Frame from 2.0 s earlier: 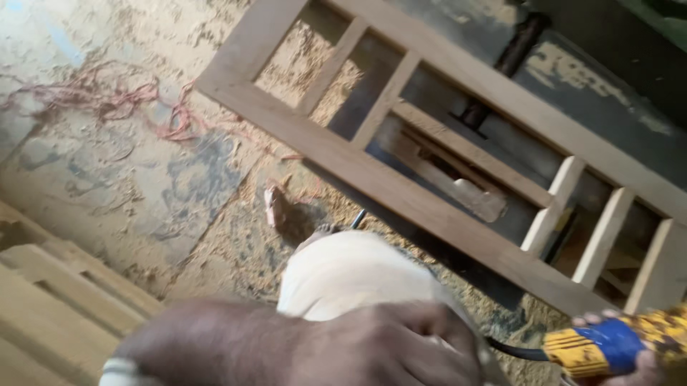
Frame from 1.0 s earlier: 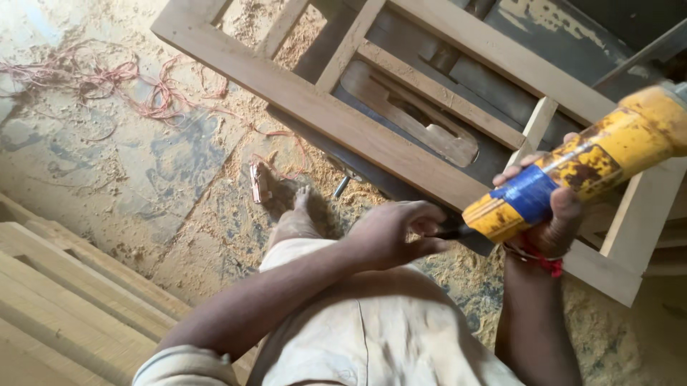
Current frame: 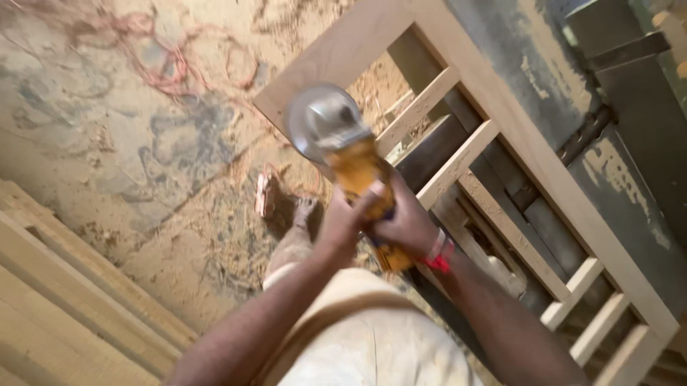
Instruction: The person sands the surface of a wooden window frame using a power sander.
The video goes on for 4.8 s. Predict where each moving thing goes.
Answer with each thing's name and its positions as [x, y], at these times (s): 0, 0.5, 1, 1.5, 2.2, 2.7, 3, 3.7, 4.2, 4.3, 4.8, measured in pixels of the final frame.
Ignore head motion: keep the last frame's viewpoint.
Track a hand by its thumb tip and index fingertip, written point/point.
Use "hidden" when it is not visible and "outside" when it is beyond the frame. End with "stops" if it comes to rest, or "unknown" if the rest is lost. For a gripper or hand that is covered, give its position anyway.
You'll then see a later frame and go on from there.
yellow power sander: [355, 167] [371, 102] [400, 66] [302, 143] [399, 45] [438, 68] [479, 110] [565, 214] [611, 299] [616, 312] [620, 361]
left hand: [377, 190]/[365, 175] [383, 108]/[379, 107] [419, 67]/[419, 71] [319, 151]/[319, 144] [414, 41]/[415, 52] [459, 68]/[456, 74] [504, 111]/[498, 117] [593, 228]/[581, 228] [637, 317]/[621, 311] [638, 330]/[620, 322] [642, 384]/[623, 378]
right hand: [366, 224]/[375, 166] [382, 142]/[391, 101] [411, 94]/[413, 67] [324, 186]/[329, 129] [406, 75]/[411, 54] [446, 94]/[453, 70] [481, 137]/[485, 116] [563, 244]/[563, 222] [607, 326]/[606, 302] [614, 338]/[618, 313] outside/[619, 364]

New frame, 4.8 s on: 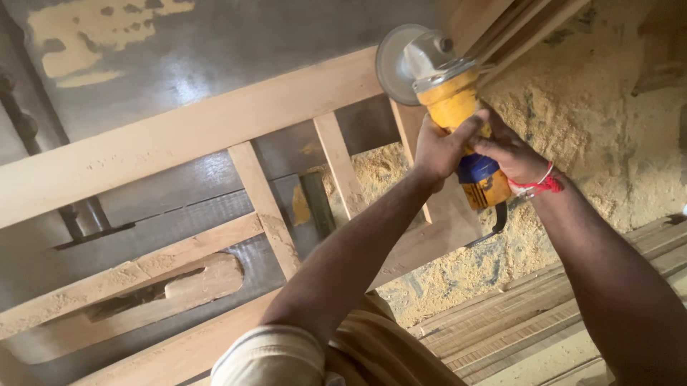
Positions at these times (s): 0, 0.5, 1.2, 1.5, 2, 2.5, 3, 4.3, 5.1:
yellow power sander: [454, 112] [450, 200] [439, 173] [453, 254] [425, 139] [322, 147] [183, 192] [59, 253] [440, 124]
left hand: [482, 116]/[477, 116] [470, 210]/[455, 192] [454, 189]/[437, 180] [471, 273]/[466, 255] [435, 155]/[427, 155] [336, 155]/[325, 144] [194, 203]/[198, 188] [70, 257]/[99, 233] [465, 135]/[456, 135]
right hand: [474, 141]/[466, 99] [456, 225]/[461, 185] [443, 223]/[458, 180] [456, 297]/[466, 259] [431, 188]/[440, 142] [332, 191]/[346, 138] [194, 242]/[205, 185] [100, 293]/[86, 229] [458, 166]/[448, 125]

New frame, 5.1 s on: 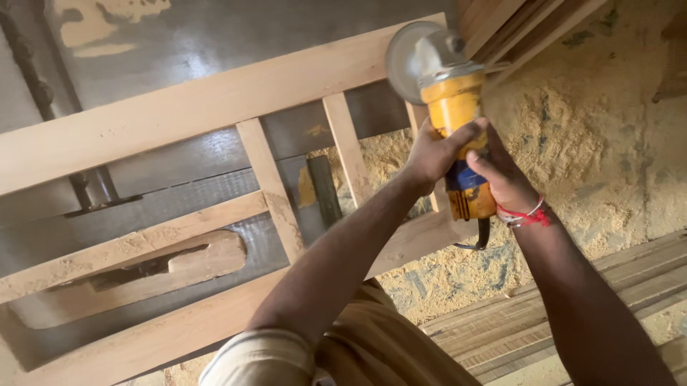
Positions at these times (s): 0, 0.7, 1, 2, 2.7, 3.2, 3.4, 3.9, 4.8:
yellow power sander: [455, 113] [319, 135] [224, 163] [472, 102] [453, 100] [469, 221] [477, 257] [453, 88] [477, 245]
left hand: [480, 124]/[472, 125] [335, 150]/[320, 139] [241, 178]/[244, 161] [496, 113]/[477, 112] [474, 124]/[461, 124] [495, 240]/[478, 221] [504, 282]/[490, 263] [474, 98]/[449, 95] [504, 266]/[480, 239]
right hand: [469, 154]/[464, 114] [330, 187]/[339, 132] [240, 216]/[250, 153] [489, 146]/[480, 105] [476, 155]/[468, 111] [483, 265]/[484, 227] [489, 303]/[490, 264] [486, 137]/[466, 90] [490, 292]/[485, 249]

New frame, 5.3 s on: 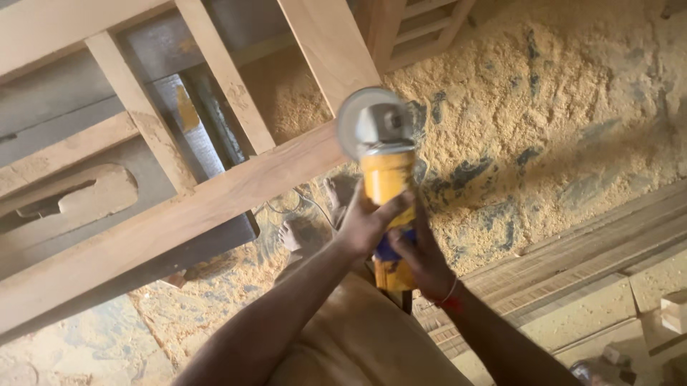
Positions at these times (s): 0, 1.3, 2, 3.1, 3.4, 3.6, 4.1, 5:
yellow power sander: [388, 182] [111, 307] [272, 240] [352, 197] [290, 118] [231, 34] [271, 108] [428, 140]
left hand: [397, 196]/[378, 175] [133, 312]/[148, 289] [301, 255]/[298, 230] [372, 200]/[370, 184] [303, 118]/[306, 108] [247, 24]/[258, 21] [285, 102]/[289, 94] [445, 153]/[435, 142]
right hand: [387, 231]/[402, 182] [137, 357]/[121, 290] [310, 284]/[297, 227] [390, 233]/[375, 178] [318, 156]/[303, 107] [260, 70]/[247, 28] [299, 144]/[285, 105] [450, 188]/[442, 149]

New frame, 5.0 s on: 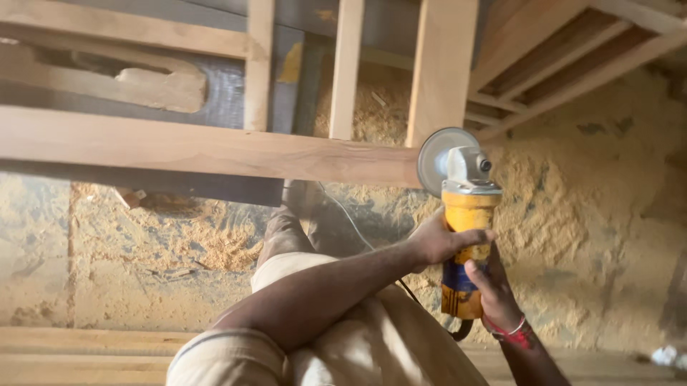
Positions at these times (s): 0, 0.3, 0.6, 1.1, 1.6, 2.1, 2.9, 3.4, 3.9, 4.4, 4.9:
yellow power sander: [469, 218] [339, 195] [287, 128] [274, 11] [257, 124] [328, 193] [274, 163] [15, 155] outside [149, 86] [324, 113]
left hand: [486, 236]/[473, 222] [360, 204]/[365, 199] [298, 129]/[305, 123] [283, 1]/[297, 8] [270, 123]/[276, 114] [347, 200]/[349, 188] [279, 170]/[290, 156] outside/[40, 146] outside/[11, 51] [151, 88]/[179, 83] [334, 120]/[336, 110]
right hand: [467, 266]/[470, 230] [366, 240]/[368, 190] [310, 173]/[314, 123] [299, 54]/[307, 22] [285, 169]/[290, 117] [353, 239]/[353, 190] [297, 209]/[300, 167] [59, 197]/[77, 166] [6, 108]/[48, 65] [149, 136]/[191, 94] [324, 165]/[340, 127]

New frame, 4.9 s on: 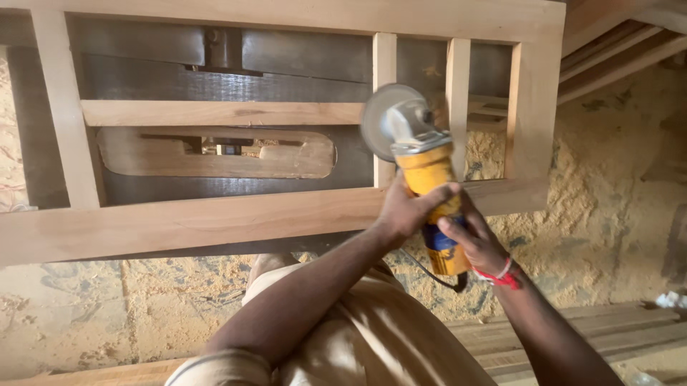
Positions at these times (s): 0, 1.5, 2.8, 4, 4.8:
yellow power sander: [428, 177] [91, 170] [140, 179] [126, 283] [112, 130]
left hand: [452, 188]/[431, 171] [80, 171]/[99, 159] [119, 181]/[136, 167] [124, 286]/[141, 263] [94, 129]/[109, 114]
right hand: [441, 222]/[435, 184] [137, 209]/[138, 163] [195, 212]/[194, 171] [178, 312]/[150, 254] [161, 164]/[158, 114]

